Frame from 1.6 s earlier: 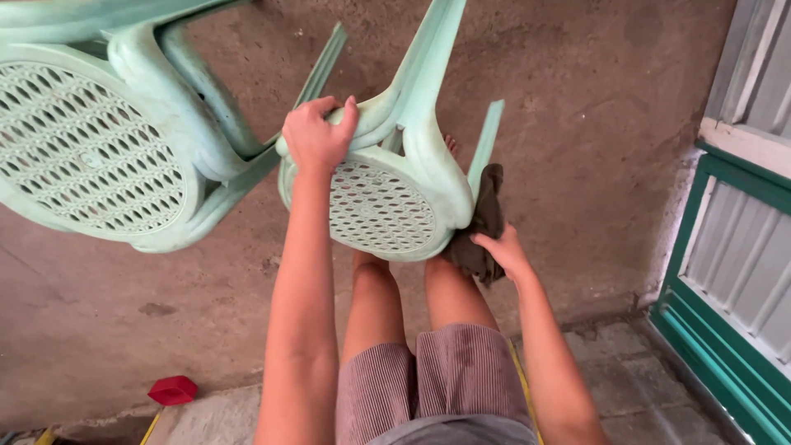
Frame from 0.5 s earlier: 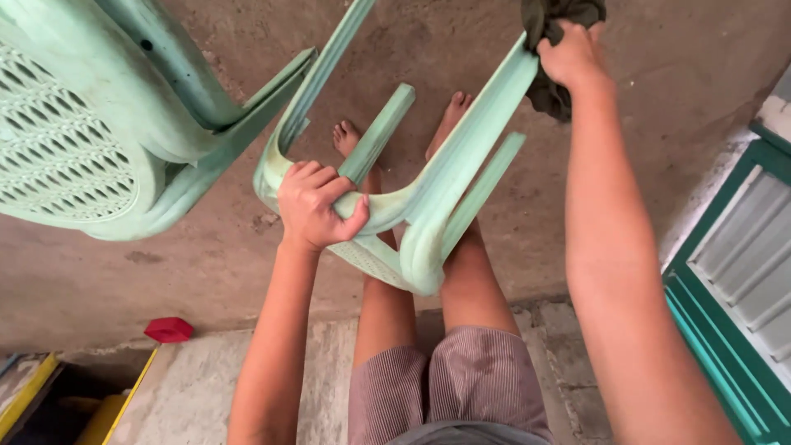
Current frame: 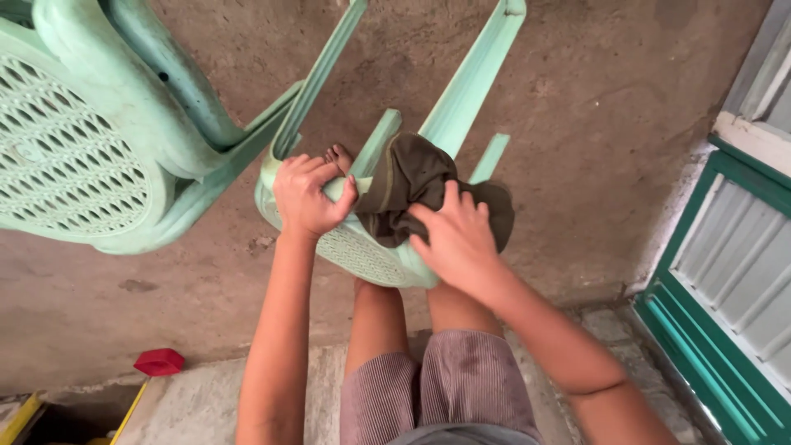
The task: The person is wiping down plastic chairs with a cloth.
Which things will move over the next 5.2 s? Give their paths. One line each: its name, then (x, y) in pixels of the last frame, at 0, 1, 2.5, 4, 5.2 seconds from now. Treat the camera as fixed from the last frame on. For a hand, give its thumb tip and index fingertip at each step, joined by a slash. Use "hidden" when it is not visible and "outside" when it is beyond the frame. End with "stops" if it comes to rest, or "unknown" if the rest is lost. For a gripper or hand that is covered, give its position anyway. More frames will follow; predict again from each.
mint green plastic stool: (383, 204) (387, 205) (409, 164) (389, 171) (475, 158)
dark olive cloth: (426, 192) (439, 171) (528, 218) (445, 169) (627, 128)
left hand: (352, 179)/(339, 179) (359, 160)/(346, 164) (346, 91)/(337, 97) (329, 147)/(324, 147) (349, 129)/(335, 118)
right hand: (413, 241)/(412, 210) (444, 227)/(448, 183) (520, 233)/(540, 208) (441, 212)/(442, 186) (565, 170)/(605, 135)

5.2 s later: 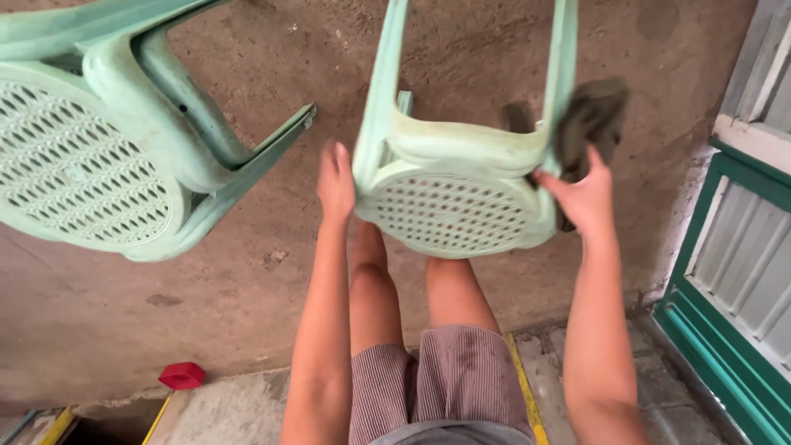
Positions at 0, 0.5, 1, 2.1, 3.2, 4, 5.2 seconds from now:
mint green plastic stool: (455, 167) (412, 162) (404, 163) (354, 178) (361, 197) (406, 171) outside
dark olive cloth: (590, 133) (524, 180) (520, 180) hidden (495, 63) (595, 199) (714, 429)
left hand: (340, 146)/(329, 137) (330, 104)/(326, 117) (422, 102)/(402, 124) (319, 187)/(304, 190) (331, 197)/(317, 201) (412, 106)/(390, 116) outside
right hand: (536, 174)/(572, 140) (502, 192)/(503, 179) (484, 233)/(495, 206) unknown

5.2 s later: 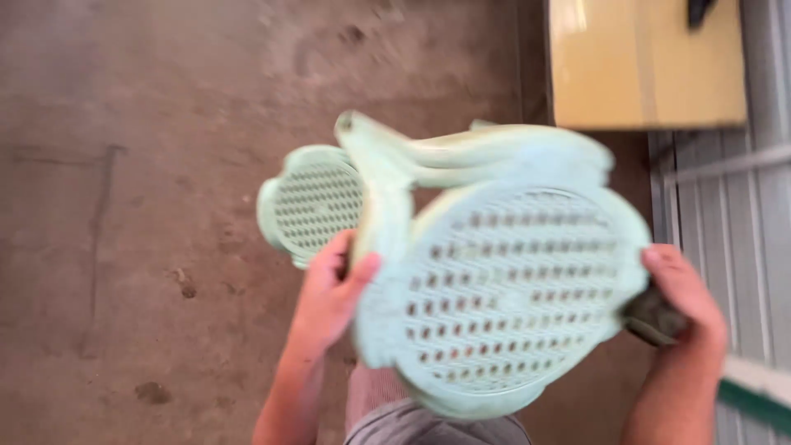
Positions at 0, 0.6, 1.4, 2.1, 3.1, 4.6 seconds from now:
mint green plastic stool: (494, 272) (314, 221) (319, 214) (319, 218) (583, 266) (714, 254)
dark olive cloth: (653, 316) (410, 225) (391, 237) (404, 226) hidden (681, 322)
mint green plastic stool: (316, 206) (316, 206) (316, 206) (319, 211) (609, 259) (735, 258)
left hand: (380, 259)/(382, 241) (235, 203)/(226, 196) (282, 243)/(245, 212) (279, 235)/(246, 203) (558, 227)/(571, 193) (664, 234)/(658, 205)
right hand: (641, 253)/(625, 260) (380, 178)/(400, 196) (376, 234)/(390, 219) (395, 205)/(384, 218) (606, 268)/(598, 268) (692, 306)/(688, 323)

